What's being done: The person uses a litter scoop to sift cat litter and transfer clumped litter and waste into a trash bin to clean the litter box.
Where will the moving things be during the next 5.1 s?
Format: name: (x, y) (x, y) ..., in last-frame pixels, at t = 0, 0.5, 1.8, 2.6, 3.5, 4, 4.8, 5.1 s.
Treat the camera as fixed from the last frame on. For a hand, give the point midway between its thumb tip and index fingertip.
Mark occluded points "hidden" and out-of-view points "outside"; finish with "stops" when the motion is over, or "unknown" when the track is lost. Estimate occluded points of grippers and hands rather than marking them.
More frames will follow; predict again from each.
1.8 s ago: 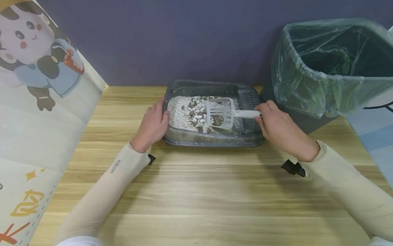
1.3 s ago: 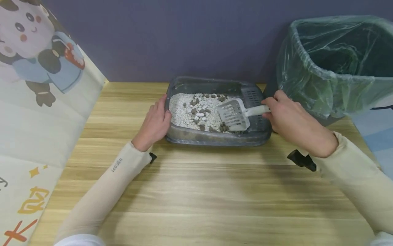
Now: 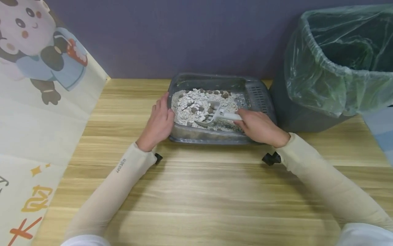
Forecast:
white slotted litter scoop: (214, 114) (212, 101) (213, 99) (215, 94) stops
right hand: (237, 121) (239, 114) (245, 110) stops

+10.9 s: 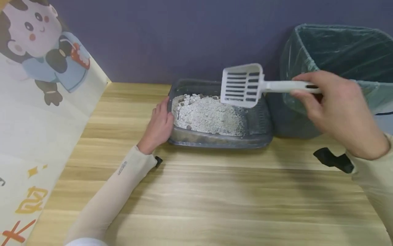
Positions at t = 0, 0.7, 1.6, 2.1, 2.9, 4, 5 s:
white slotted litter scoop: (255, 86) (215, 126) (207, 105) (207, 98) (212, 90) (212, 95) (214, 97)
right hand: (301, 84) (236, 129) (234, 117) (237, 115) (241, 111) (240, 113) (242, 109)

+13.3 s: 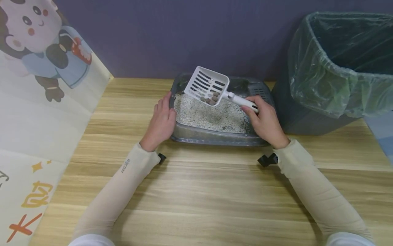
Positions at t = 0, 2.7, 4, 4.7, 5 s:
white slotted litter scoop: (217, 91) (245, 84) (231, 97) (204, 97) (202, 96)
right hand: (247, 103) (275, 84) (256, 93) (226, 93) (224, 92)

